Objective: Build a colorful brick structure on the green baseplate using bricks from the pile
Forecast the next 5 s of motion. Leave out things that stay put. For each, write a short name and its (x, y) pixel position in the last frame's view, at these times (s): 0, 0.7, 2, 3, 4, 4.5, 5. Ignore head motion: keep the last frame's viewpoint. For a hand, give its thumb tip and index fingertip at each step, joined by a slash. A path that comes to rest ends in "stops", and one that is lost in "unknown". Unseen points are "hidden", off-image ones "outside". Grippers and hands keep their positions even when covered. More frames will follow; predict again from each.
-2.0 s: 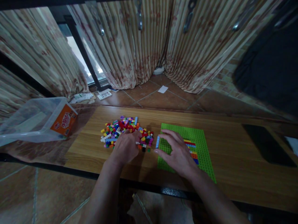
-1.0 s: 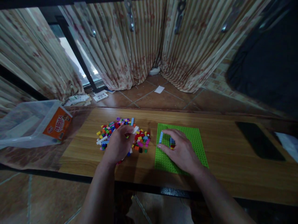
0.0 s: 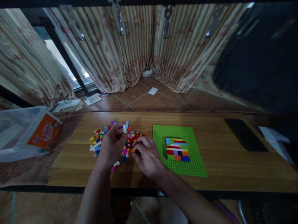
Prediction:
long white brick: (124, 129) (150, 136) (172, 137) stops
small orange brick: (132, 151) (165, 133) (187, 139) stops
left hand: (129, 134)/(126, 125) (153, 140)/(156, 133) (167, 136)/(171, 137) (167, 137)/(171, 139) (166, 137)/(169, 139) stops
right hand: (134, 153)/(132, 151) (166, 135)/(166, 134) (176, 137)/(174, 140) stops

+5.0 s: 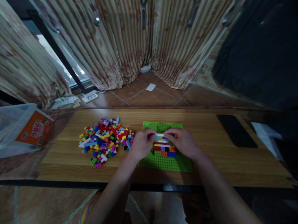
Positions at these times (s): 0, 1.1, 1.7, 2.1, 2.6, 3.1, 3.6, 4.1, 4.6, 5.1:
small orange brick: (176, 136) (175, 136) (174, 136) (175, 136) (175, 131) (176, 127) (173, 127) (172, 126) (178, 126) (181, 134)
long red brick: hidden hidden hidden hidden hidden hidden hidden (126, 134) (138, 129) (163, 134)
left hand: (155, 136)/(159, 136) (152, 136)/(156, 136) (157, 132)/(158, 137) (156, 133)/(158, 137) (154, 130)/(156, 138) (154, 136)/(158, 135) (129, 131)/(133, 127) (124, 136)/(129, 137) (137, 127)/(137, 124) (162, 133)/(160, 132)
right hand: (165, 135)/(163, 137) (165, 135)/(162, 139) (165, 135)/(162, 139) (164, 135)/(162, 139) (175, 123)/(170, 127) (174, 127)/(173, 123) (171, 126)/(171, 123) (169, 125)/(169, 123) (177, 122)/(177, 123) (167, 137)/(165, 134)

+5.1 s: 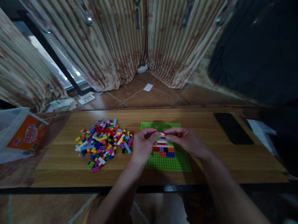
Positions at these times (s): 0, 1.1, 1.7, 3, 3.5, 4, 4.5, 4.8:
small orange brick: (179, 134) (169, 135) (173, 135) (170, 135) (170, 136) stops
long red brick: (161, 134) (157, 137) (155, 138) (155, 140) (155, 140) (156, 138) (160, 137) (166, 140)
left hand: (160, 133)/(159, 133) (153, 134)/(155, 134) (151, 134)/(154, 135) (152, 135)/(155, 137) (152, 135)/(155, 137) (152, 135)/(155, 137) (155, 137)/(155, 138) (161, 140)/(162, 142)
right hand: (165, 137)/(164, 135) (167, 138)/(163, 132) (169, 137)/(165, 134) (171, 133)/(165, 130) (170, 134)/(164, 131) (169, 134)/(165, 132) (175, 130)/(172, 129) (170, 143)/(168, 141)

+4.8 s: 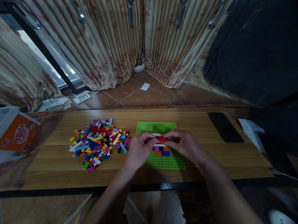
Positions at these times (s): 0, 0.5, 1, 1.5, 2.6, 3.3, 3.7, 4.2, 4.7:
long light blue brick: (123, 147) (123, 147) (123, 147) (123, 147) (123, 147) (122, 150) (128, 139) (149, 134) (154, 136)
left hand: (157, 139)/(157, 141) (157, 141)/(160, 140) (159, 140)/(160, 139) (158, 139)/(160, 138) (117, 121)/(118, 119) (103, 122)/(104, 121) (124, 131)/(126, 128) (144, 135)/(148, 135) (147, 138)/(151, 136)
right hand: (165, 143)/(163, 140) (167, 143)/(169, 143) (167, 135)/(170, 140) (165, 136)/(170, 140) (164, 128)/(163, 133) (125, 154)/(122, 152) (135, 142)/(130, 142) (155, 135)/(153, 134) (161, 136)/(159, 138)

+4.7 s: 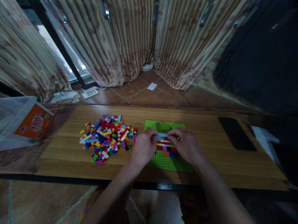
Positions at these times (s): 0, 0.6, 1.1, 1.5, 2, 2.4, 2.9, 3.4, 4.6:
left hand: (155, 137)/(160, 135) (155, 136)/(160, 135) (157, 135)/(159, 135) (158, 135)/(160, 136) (158, 134)/(160, 137) (155, 132)/(158, 136) (118, 116)/(120, 118) (106, 114)/(108, 115) (89, 116)/(91, 114)
right hand: (170, 136)/(167, 138) (169, 136)/(167, 136) (171, 133)/(169, 133) (170, 135)/(168, 134) (168, 135)/(167, 136) (177, 126)/(175, 130) (155, 136)/(152, 138) (138, 142)/(135, 142) (133, 136)/(130, 136)

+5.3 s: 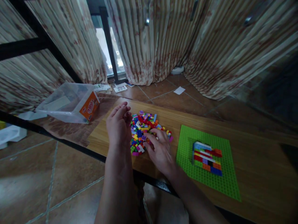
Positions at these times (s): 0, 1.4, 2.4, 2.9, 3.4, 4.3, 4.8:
square purple brick: (144, 138) (213, 145) (212, 147) stops
left hand: (128, 105)/(127, 104) (198, 138)/(200, 139) (200, 144)/(202, 146) (202, 146)/(206, 144) (203, 148)/(208, 145) (207, 150)/(213, 149) (207, 149)/(212, 148)
right hand: (146, 142)/(143, 135) (214, 144)/(209, 143) (214, 146)/(208, 146) (213, 151)/(208, 144) stops

